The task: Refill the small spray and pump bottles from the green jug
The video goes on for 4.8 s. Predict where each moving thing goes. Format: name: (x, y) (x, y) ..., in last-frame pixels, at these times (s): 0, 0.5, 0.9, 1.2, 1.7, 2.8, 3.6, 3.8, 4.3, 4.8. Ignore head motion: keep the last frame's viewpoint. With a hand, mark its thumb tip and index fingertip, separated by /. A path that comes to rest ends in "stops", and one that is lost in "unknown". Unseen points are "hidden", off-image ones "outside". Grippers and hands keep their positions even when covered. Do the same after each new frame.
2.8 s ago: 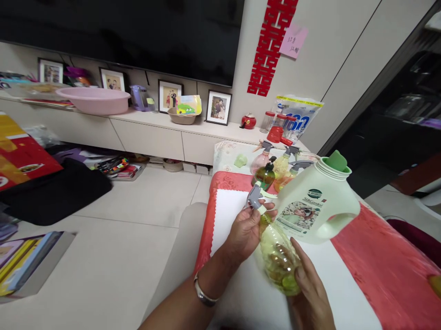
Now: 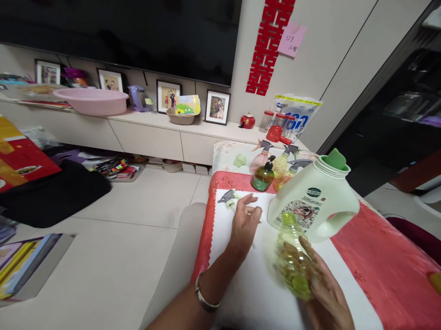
yellow translucent spray bottle: (295, 257) (279, 226) (271, 217) (266, 211) (264, 212) (268, 213) stops
pale green detergent jug: (314, 200) (314, 200) (314, 200) (314, 200) (314, 200) hidden (372, 244) (370, 243) (367, 242) (364, 237)
left hand: (259, 206)/(253, 197) (289, 242)/(278, 207) (284, 232)/(267, 200) (275, 225)/(259, 196) (269, 225)/(259, 200) stops
right hand: (313, 271)/(303, 242) (288, 241)/(292, 221) (285, 243)/(289, 224) (333, 245)/(339, 228) (340, 222)/(353, 213) unknown

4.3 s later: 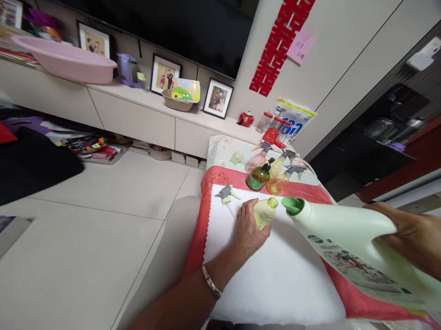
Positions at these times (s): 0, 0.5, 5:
pale green detergent jug: (357, 247) (353, 242) (352, 234)
right hand: (377, 234)/(362, 219) (380, 231)/(360, 212) (381, 221)/(355, 201)

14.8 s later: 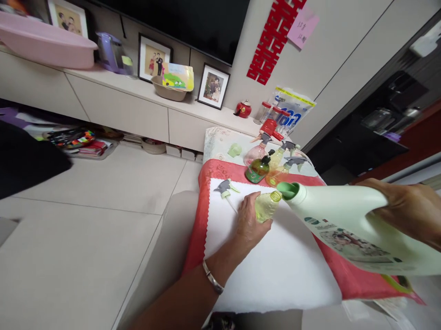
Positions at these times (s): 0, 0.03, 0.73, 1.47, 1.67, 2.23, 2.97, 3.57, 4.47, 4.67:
pale green detergent jug: (351, 225) (351, 223) (337, 196) (311, 189) (312, 190) (316, 193) stops
white cloth mat: (267, 249) (267, 249) (267, 249) (267, 249) (267, 249) (267, 249) (253, 253) (253, 255) (269, 256) (269, 256)
left hand: (267, 220)/(260, 193) (267, 219)/(260, 193) (271, 211)/(256, 189) (270, 217)/(261, 192) (270, 217)/(261, 192) (271, 218)/(260, 193) (268, 218)/(257, 193) (269, 218)/(258, 193) (263, 209)/(256, 193) (258, 205)/(254, 192)
right hand: (374, 214)/(356, 196) (374, 216)/(353, 197) (352, 203)/(352, 200) (320, 189)/(317, 192) unknown

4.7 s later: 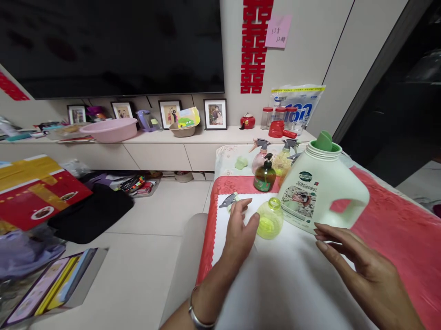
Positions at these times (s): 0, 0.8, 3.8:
yellow translucent spray bottle: (269, 219) (269, 219) (300, 255)
grey trigger spray head with tube: (229, 202) (234, 203) (401, 274)
left hand: (256, 215)/(253, 201) (236, 210)/(234, 207) (301, 277)/(301, 236)
right hand: (325, 244)/(320, 229) (340, 251)/(335, 232) (409, 290)/(413, 264)

